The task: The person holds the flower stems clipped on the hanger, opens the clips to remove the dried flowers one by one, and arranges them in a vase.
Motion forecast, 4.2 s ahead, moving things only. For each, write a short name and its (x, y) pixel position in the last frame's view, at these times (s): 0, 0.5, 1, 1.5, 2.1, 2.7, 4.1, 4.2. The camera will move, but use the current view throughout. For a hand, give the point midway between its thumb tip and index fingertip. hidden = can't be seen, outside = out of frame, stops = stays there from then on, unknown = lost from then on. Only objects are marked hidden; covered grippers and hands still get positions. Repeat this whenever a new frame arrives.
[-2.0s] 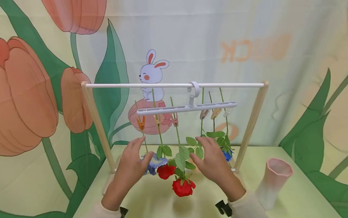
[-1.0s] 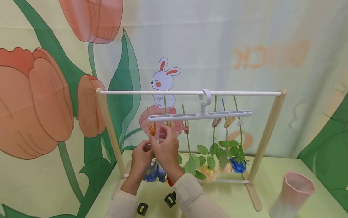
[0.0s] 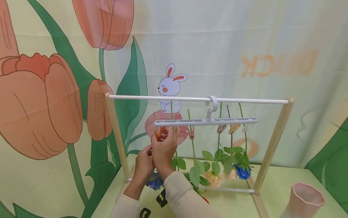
blue iris flower: (155, 179) (155, 180) (155, 180) (153, 180) (151, 179) (152, 176) (140, 157) (139, 157)
left hand: (160, 147) (160, 147) (159, 148) (157, 148) (156, 146) (155, 147) (174, 151) (175, 151)
right hand: (160, 128) (160, 129) (160, 129) (159, 129) (160, 131) (167, 135) (181, 148) (181, 148)

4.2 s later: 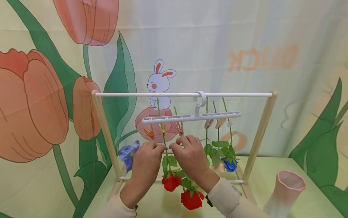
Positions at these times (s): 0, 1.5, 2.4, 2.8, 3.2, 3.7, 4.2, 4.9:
blue iris flower: (129, 154) (146, 143) (163, 135) (170, 131) (186, 126) (203, 122) (218, 120) (234, 119)
red rose with stem: (170, 173) (170, 173) (170, 173) (170, 173) (170, 173) (167, 155) (166, 152) (166, 151)
left hand: (165, 147) (174, 152) (172, 156) (170, 152) (168, 147) (166, 137) (166, 134) (168, 131)
right hand: (172, 144) (181, 143) (194, 142) (201, 142) (213, 140) (222, 139) (230, 141) (240, 142)

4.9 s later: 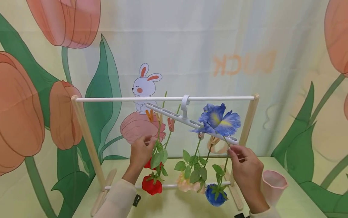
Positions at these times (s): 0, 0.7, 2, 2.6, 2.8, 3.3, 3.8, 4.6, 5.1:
blue iris flower: (220, 122) (242, 120) (274, 130) (263, 162) (264, 163) (260, 162) (268, 170) stops
red rose with stem: (150, 159) (151, 158) (152, 163) (152, 164) (152, 165) (152, 167) (152, 170) (149, 173) (148, 174)
right hand: (226, 144) (243, 146) (265, 155) (269, 157) (271, 156) (264, 153) (236, 148) (194, 144) (177, 141)

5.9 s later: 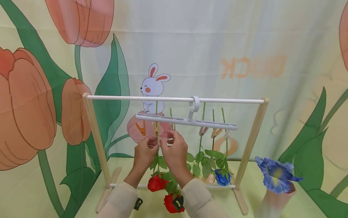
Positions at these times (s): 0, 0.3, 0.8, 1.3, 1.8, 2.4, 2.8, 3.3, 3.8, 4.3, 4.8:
red rose with stem: (157, 174) (158, 175) (156, 176) (155, 178) (155, 178) (156, 178) (156, 178) (154, 181) (156, 185) (157, 191) (157, 196)
left hand: (160, 140) (158, 140) (157, 140) (158, 141) (157, 140) (157, 140) (157, 142) (155, 147) (156, 151) (158, 156) (157, 163)
right hand: (165, 133) (159, 129) (157, 127) (157, 125) (157, 125) (157, 125) (157, 125) (156, 126) stops

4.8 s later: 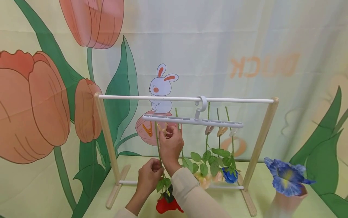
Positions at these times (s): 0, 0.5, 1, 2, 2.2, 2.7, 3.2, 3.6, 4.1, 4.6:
red rose with stem: (164, 194) (163, 194) (162, 191) (135, 177) (131, 172) (133, 160) (133, 154) (134, 152) (137, 144) (155, 127)
left hand: (164, 162) (163, 164) (164, 161) (166, 150) (167, 148) (172, 146) (174, 146) (175, 147) (178, 146) (178, 146)
right hand: (165, 127) (164, 127) (168, 128) (186, 130) (186, 133) (181, 141) (181, 145) (181, 146) (184, 144) (195, 140)

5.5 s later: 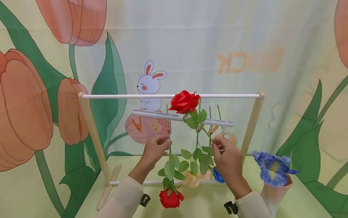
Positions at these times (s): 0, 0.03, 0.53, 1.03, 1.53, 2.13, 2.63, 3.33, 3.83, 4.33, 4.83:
red rose with stem: (190, 110) (191, 110) (219, 104) (242, 107) (269, 102) (306, 94) (308, 108) (263, 149) stops
right hand: (210, 140) (211, 140) (224, 141) (244, 144) (261, 140) (278, 137) (278, 144) (274, 141) (233, 138) (198, 133) (181, 129)

